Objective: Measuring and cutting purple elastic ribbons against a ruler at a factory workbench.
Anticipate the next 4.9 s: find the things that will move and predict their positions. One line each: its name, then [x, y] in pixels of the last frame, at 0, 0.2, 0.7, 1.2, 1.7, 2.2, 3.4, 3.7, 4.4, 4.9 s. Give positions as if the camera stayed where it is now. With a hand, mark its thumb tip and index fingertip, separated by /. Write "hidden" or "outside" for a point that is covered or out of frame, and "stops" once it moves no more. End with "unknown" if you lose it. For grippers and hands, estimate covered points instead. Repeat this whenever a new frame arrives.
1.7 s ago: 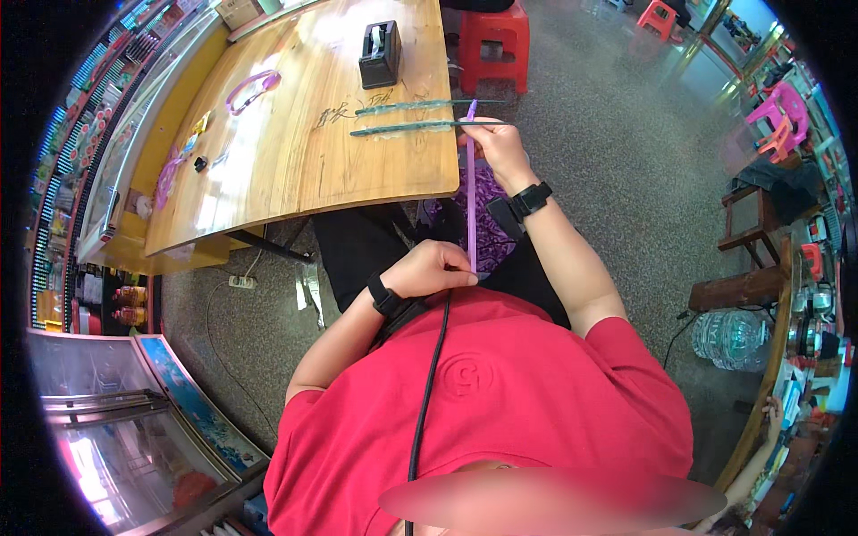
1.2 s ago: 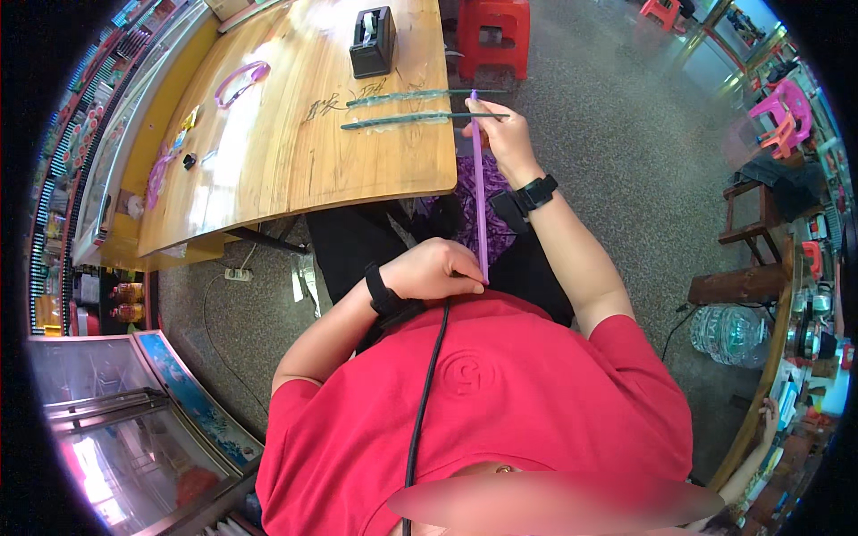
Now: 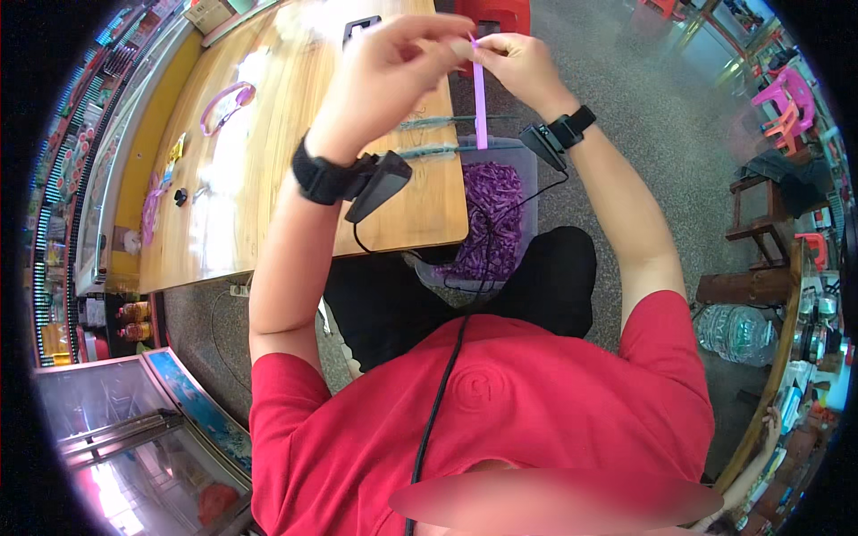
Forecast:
purple elastic ribbon: [480, 96] [479, 120] [481, 137] [482, 141] [490, 182] [486, 121] [482, 136] [477, 133] [477, 129] [484, 130]
left hand: [459, 50]/[465, 34] [476, 84]/[476, 76] [477, 114]/[470, 112] [479, 115]/[472, 111] [478, 114]/[470, 113] [476, 106]/[469, 106] [476, 115]/[473, 115] [473, 113]/[468, 114] [484, 143]/[472, 163] [490, 152]/[479, 175]
right hand: [471, 54]/[475, 47] [467, 68]/[468, 65] [486, 143]/[485, 152] [474, 173]/[473, 170] [494, 263]/[486, 242] [498, 119]/[485, 93] [478, 153]/[469, 146] [477, 157]/[472, 162] [476, 111]/[477, 124] [362, 47]/[371, 54]

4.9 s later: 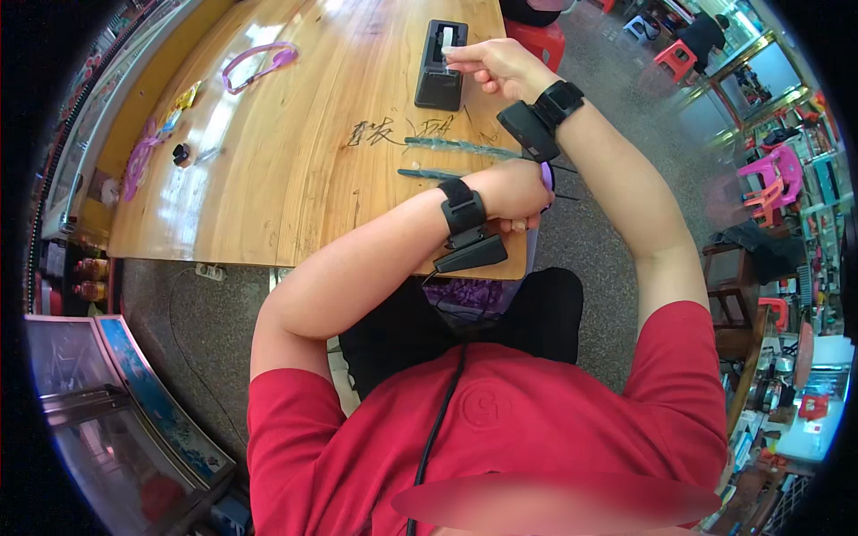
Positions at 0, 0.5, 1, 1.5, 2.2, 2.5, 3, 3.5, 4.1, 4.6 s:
piece of clear tape: [446, 51] [445, 90] [522, 108] [542, 170] hidden hidden hidden hidden hidden hidden
right hand: [447, 52]/[450, 62] [444, 85]/[447, 96] [532, 113]/[531, 126] [548, 172]/[554, 173] [548, 174]/[546, 171] [536, 172]/[531, 171] [556, 176]/[527, 175] [539, 176]/[513, 170] [552, 163]/[528, 169] [561, 166]/[531, 173]

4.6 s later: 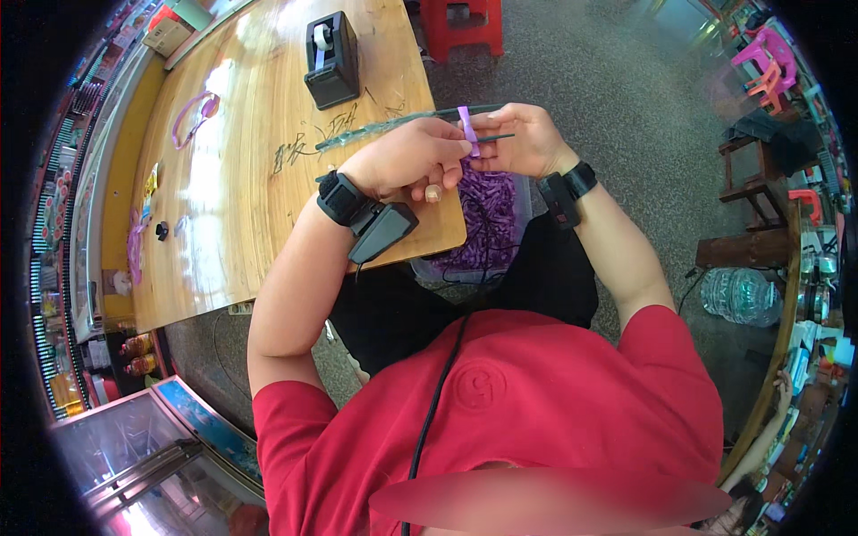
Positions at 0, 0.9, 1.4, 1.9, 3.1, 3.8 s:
purple elastic ribbon: [468, 131] [466, 129] [514, 124] [507, 153] hidden hidden
purple elastic ribbon: hidden hidden hidden hidden [391, 180] [408, 236]
left hand: [470, 148]/[469, 157] [467, 145]/[465, 155] [421, 127]/[430, 138] [207, 126]/[199, 122] [352, 244]/[360, 243] [385, 204]/[407, 220]
right hand: [492, 105]/[462, 124] [476, 122]/[462, 125] [517, 113]/[504, 122] [512, 155]/[514, 158] [454, 135]/[433, 114] [490, 183]/[472, 127]

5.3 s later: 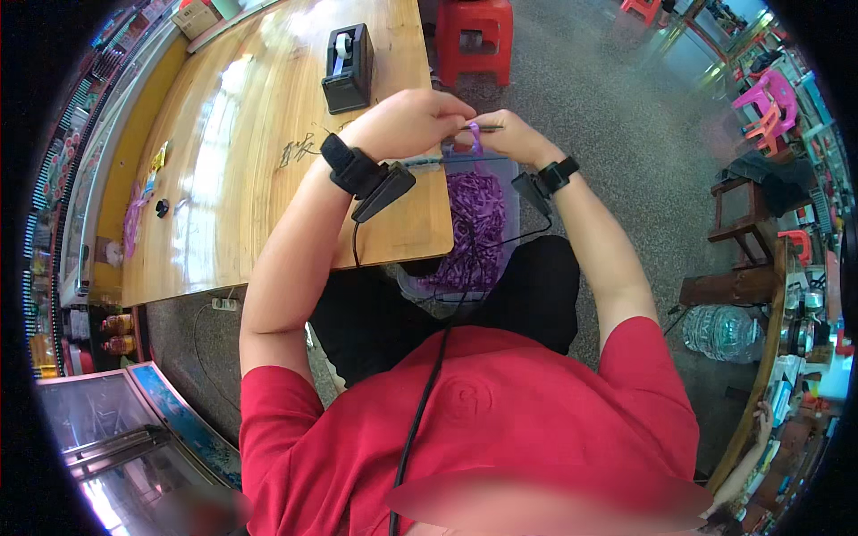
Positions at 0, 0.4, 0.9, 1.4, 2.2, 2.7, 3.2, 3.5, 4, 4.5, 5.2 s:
purple elastic ribbon: [476, 138] [469, 160] [475, 194] [469, 194] [467, 212] [466, 223] [464, 207] [468, 221] [477, 238] [487, 248] [469, 134]
left hand: [462, 121]/[462, 116] [459, 138]/[474, 120] [458, 134]/[472, 119] [453, 135]/[467, 119] [466, 292]/[465, 292] [453, 282]/[457, 276] [465, 286]/[459, 284] [469, 286]/[462, 284] [485, 342]/[480, 336] [480, 361]/[486, 350] [463, 105]/[457, 103]
right hand: [465, 138]/[455, 132] [468, 177]/[460, 182] [476, 242]/[469, 248] [465, 259]/[470, 267] [467, 295]/[465, 304] [462, 304]/[470, 314] [478, 275]/[476, 285] [466, 167]/[456, 170] [461, 163]/[454, 166] [499, 256]/[477, 249] [457, 91]/[452, 86]

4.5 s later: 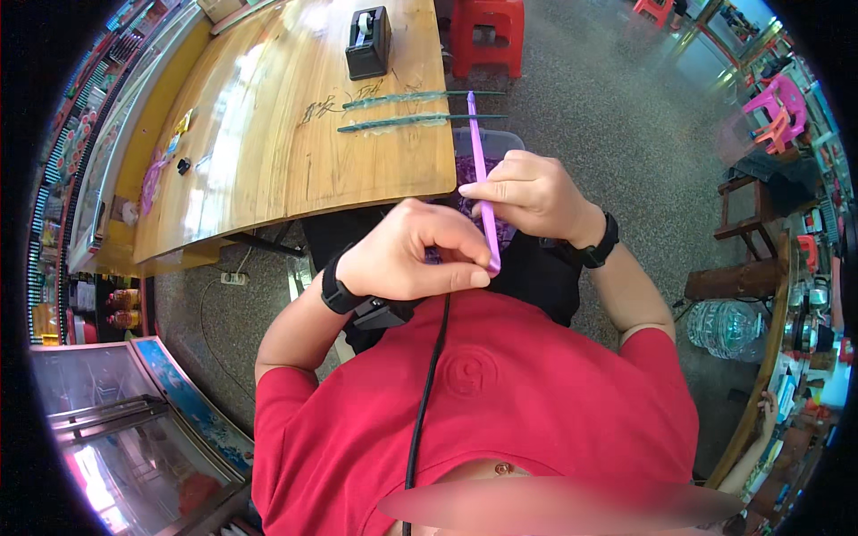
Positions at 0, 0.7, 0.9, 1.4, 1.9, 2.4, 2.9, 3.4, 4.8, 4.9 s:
purple elastic ribbon: [481, 177] [472, 103] [472, 113] [472, 112] [474, 115] [478, 149] [476, 85] [471, 93] [474, 103] [472, 101]
left hand: [475, 281]/[480, 270] [466, 72]/[460, 72] [472, 90]/[466, 89] [470, 90]/[464, 88] [474, 91]/[466, 90] [472, 91]/[467, 92] [465, 74]/[461, 75] [454, 61]/[452, 63] [469, 114]/[460, 130] [472, 116]/[464, 131]
right hand: [495, 193]/[473, 179] [463, 69]/[459, 65] [467, 111]/[465, 124] [465, 136]/[463, 136] [462, 146]/[465, 149] [482, 218]/[476, 206] [476, 64]/[473, 49] [464, 75]/[463, 67] [474, 118]/[467, 129] [479, 108]/[472, 120]

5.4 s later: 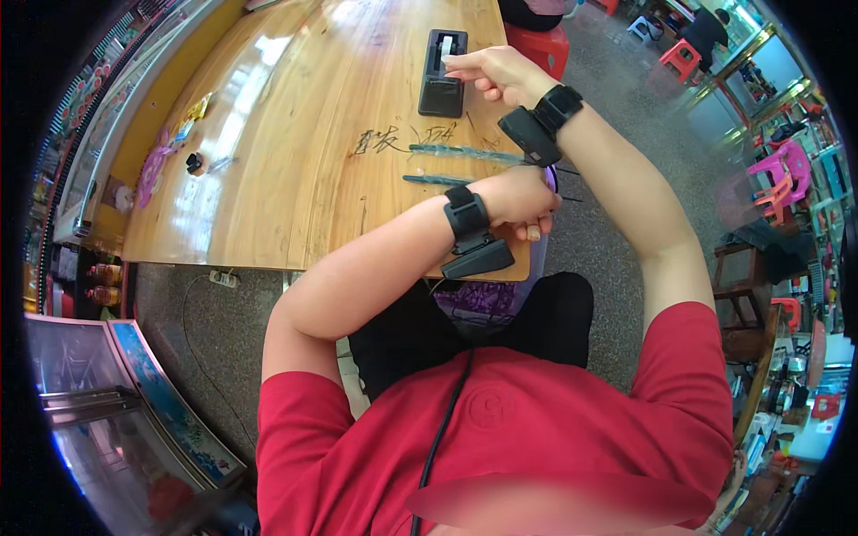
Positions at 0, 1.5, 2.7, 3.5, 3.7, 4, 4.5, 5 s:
piece of clear tape: [445, 60] [547, 175] hidden hidden hidden hidden hidden hidden
right hand: [448, 61]/[452, 71] [553, 177]/[558, 175] [547, 174]/[541, 171] [548, 182]/[534, 178] [543, 182]/[524, 177] [537, 179]/[517, 173] [553, 165]/[540, 175] [570, 169]/[542, 179]

